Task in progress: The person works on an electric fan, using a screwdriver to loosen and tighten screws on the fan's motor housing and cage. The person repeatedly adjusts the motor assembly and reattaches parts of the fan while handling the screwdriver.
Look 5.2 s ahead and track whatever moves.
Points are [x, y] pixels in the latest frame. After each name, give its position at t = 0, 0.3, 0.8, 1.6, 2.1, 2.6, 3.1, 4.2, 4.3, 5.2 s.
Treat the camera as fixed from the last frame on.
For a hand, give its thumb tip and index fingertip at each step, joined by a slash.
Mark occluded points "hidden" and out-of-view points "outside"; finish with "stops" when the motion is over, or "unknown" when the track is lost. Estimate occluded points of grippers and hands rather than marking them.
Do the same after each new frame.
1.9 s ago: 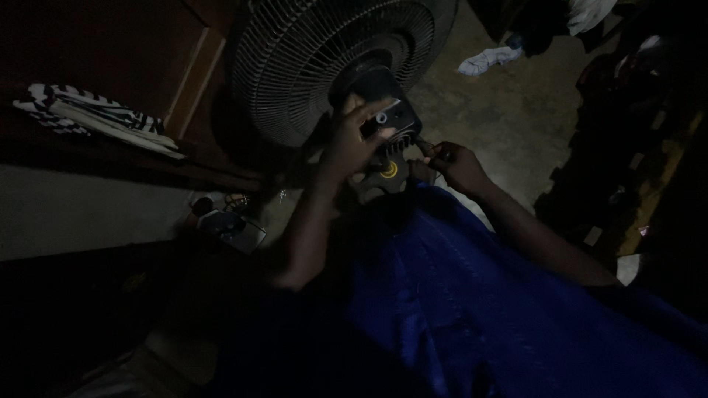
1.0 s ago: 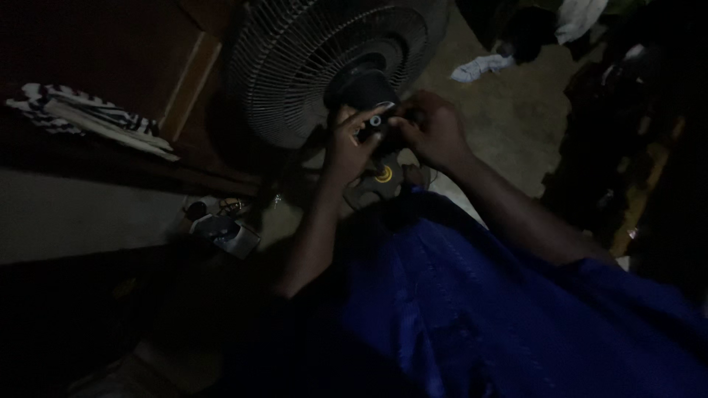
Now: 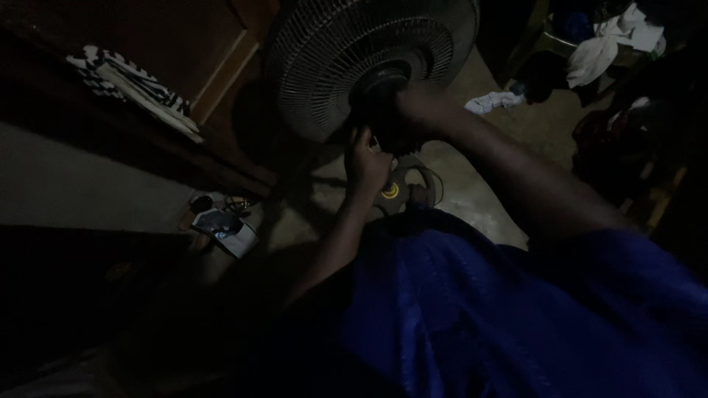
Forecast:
left hand: [386, 154]/[374, 125] [386, 149]/[375, 120] [388, 149]/[375, 123] [388, 149]/[370, 120] [386, 151]/[373, 123] [393, 148]/[371, 119] [392, 135]/[388, 136] [398, 134]/[379, 131] [400, 133]/[381, 129] [392, 138]/[375, 133]
right hand: [400, 131]/[409, 115] [398, 125]/[406, 114] [395, 127]/[402, 110] [395, 123]/[398, 107] [396, 118]/[405, 105] [394, 119]/[401, 105] [406, 125]/[412, 107] [396, 126]/[398, 110] [396, 126]/[397, 111] [403, 138]/[401, 117]

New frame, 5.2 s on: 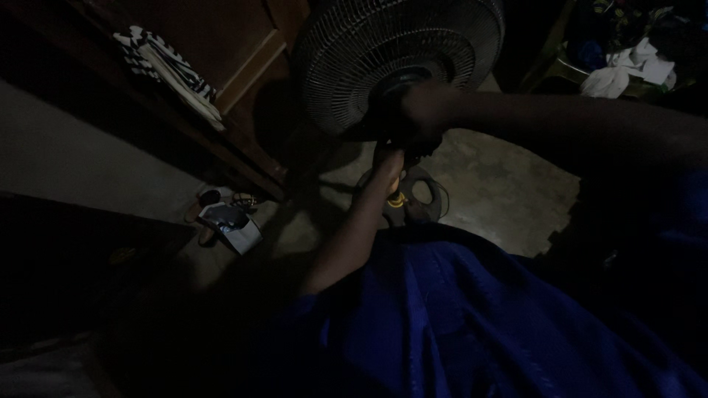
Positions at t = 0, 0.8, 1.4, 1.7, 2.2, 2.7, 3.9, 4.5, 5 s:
dark-handled screwdriver: hidden hidden hidden hidden hidden hidden hidden [478, 143] [524, 242]
left hand: [406, 137]/[390, 133] [404, 134]/[395, 135] [405, 133]/[390, 133] [410, 134]/[389, 133] [411, 136]/[392, 130] [405, 139]/[393, 133] [405, 139]/[388, 136] [364, 153]/[386, 157] [356, 209]/[360, 209]
right hand: [418, 137]/[417, 118] [404, 126]/[404, 111] [405, 128]/[404, 116] [401, 126]/[399, 115] [406, 131]/[398, 114] [402, 135]/[399, 118] [407, 129]/[412, 115] [503, 89]/[477, 95] [506, 206]/[509, 206]

